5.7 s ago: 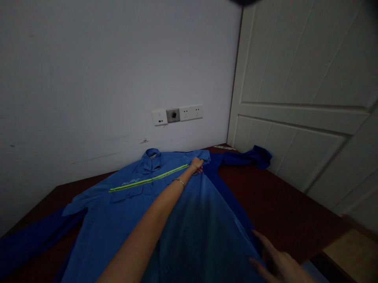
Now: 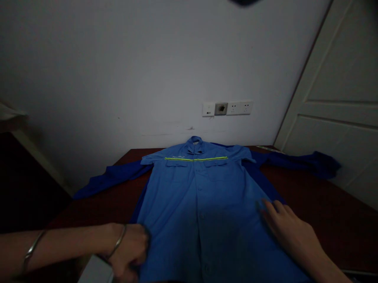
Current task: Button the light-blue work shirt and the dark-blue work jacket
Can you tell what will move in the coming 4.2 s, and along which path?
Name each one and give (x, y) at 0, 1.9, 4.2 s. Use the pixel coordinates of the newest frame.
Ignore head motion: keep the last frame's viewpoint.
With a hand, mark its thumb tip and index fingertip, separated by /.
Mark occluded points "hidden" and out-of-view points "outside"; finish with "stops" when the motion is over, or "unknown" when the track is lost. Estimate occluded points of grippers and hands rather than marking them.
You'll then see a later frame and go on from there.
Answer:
light-blue work shirt: (198, 204) (198, 204) (196, 195)
left hand: (134, 275)/(132, 263) (155, 162)/(152, 164) (243, 159)/(239, 162)
right hand: (264, 214)/(262, 205) (125, 271)/(124, 257) (305, 243)/(293, 234)

